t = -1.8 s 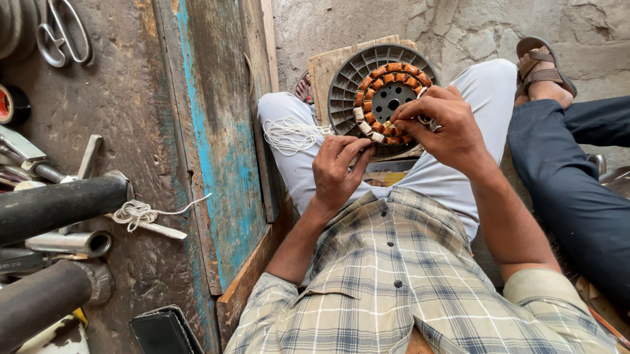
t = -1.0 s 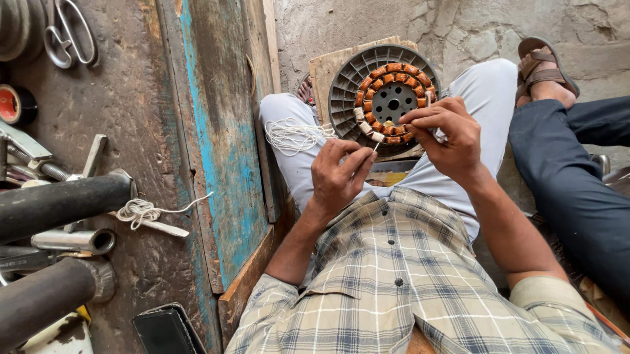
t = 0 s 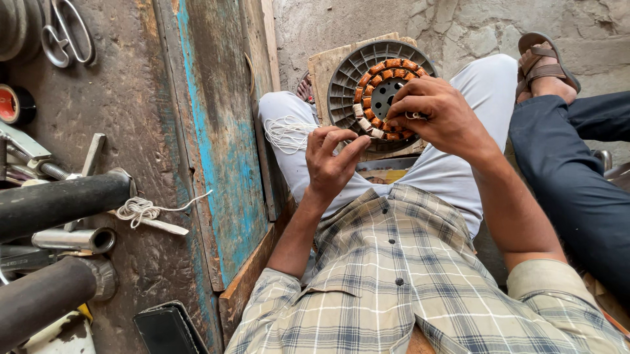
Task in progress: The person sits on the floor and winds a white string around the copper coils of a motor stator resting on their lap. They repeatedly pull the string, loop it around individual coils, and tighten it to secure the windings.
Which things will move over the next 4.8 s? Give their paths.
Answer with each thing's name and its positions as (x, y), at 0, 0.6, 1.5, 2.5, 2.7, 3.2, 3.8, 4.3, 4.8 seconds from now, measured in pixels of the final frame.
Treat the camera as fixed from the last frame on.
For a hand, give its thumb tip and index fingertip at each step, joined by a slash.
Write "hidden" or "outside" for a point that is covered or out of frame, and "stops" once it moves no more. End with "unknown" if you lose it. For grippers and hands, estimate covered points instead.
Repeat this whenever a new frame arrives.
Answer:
long white string: (291, 135) (295, 135) (396, 163) (398, 172) (382, 173) (384, 140) stops
left hand: (367, 145)/(367, 138) (395, 192)/(393, 184) (386, 231)/(391, 233) (412, 228)/(420, 215) (395, 236)/(406, 219) (354, 211)/(375, 205) (386, 196)/(389, 174) (389, 199)/(393, 183) (393, 207)/(393, 199)
right hand: (393, 123)/(393, 114) (415, 149)/(419, 142) (408, 226)/(395, 193) (392, 234)/(384, 225) (387, 247)/(371, 223) (553, 160)/(552, 142) (608, 111)/(549, 112) (478, 156)/(472, 135) (434, 168)/(433, 159)

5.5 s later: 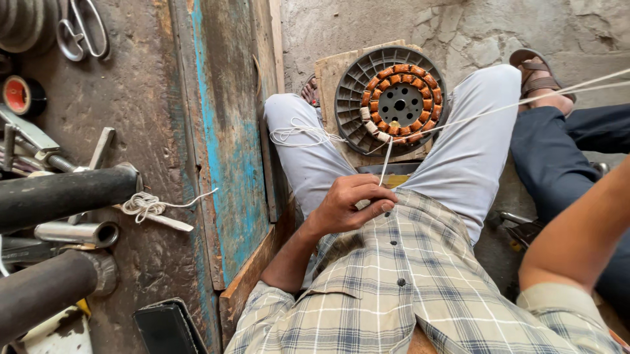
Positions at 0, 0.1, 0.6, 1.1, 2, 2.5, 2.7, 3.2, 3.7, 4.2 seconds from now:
long white string: (423, 133) (426, 130) (424, 131) (426, 131) (404, 150) (417, 139) (420, 135) (406, 153) (406, 147) (391, 148)
left hand: (392, 207)/(394, 200) (395, 206)/(397, 199) (393, 205)/(394, 200) (391, 204)/(392, 198) (392, 208)/(392, 203) (394, 205)/(395, 199) (388, 199)/(389, 193) (389, 200)/(391, 195) (387, 195)/(392, 188) (380, 148)/(387, 119)
right hand: (558, 114)/(560, 89) (550, 92)/(576, 55) (540, 106)/(569, 68) (562, 99)/(580, 79) (435, 158)/(434, 151) (424, 145)/(429, 105) (498, 133)/(487, 112) (440, 170)/(439, 163) (426, 141)/(429, 126) (398, 162)/(394, 154)

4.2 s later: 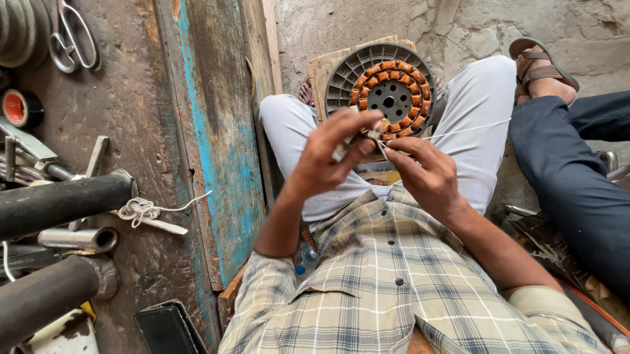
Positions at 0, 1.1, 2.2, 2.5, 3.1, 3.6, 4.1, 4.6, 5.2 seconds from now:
long white string: (386, 145) (403, 113) (469, 104) (391, 164) (387, 158) (383, 159) (384, 159) (379, 157) (379, 173)
left hand: (373, 144)/(379, 116) (383, 153)/(386, 141) (381, 148)/(380, 136) (379, 147)/(379, 136) (383, 146)/(382, 136) (380, 147)/(384, 136) (383, 142)/(380, 136) (380, 145)/(380, 134) (383, 158)/(385, 144)
right hand: (395, 158)/(389, 151) (389, 126)/(399, 124) (419, 154)/(437, 100) (396, 189)/(395, 177) (415, 186)/(398, 183) (408, 182)/(391, 182) (405, 185)/(389, 186) (399, 184)/(382, 190) (377, 238)/(375, 228)

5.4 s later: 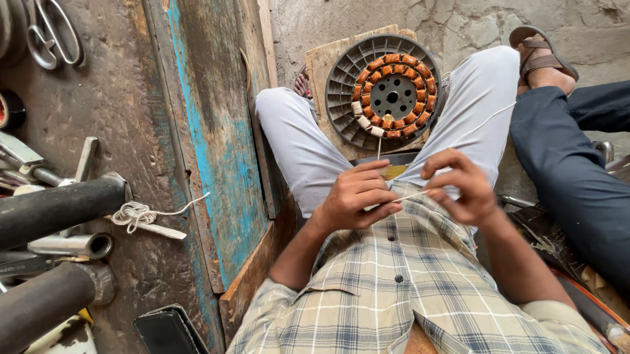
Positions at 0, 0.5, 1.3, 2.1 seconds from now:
long white string: (406, 197) (442, 148) (393, 147) (377, 160)
left hand: (399, 208)/(394, 200) (391, 189)/(384, 157) (396, 197)/(399, 171) (340, 155)/(346, 146)
right hand: (425, 196)/(425, 190) (433, 167)/(439, 160) (398, 189)/(404, 179) (413, 164)/(417, 152)

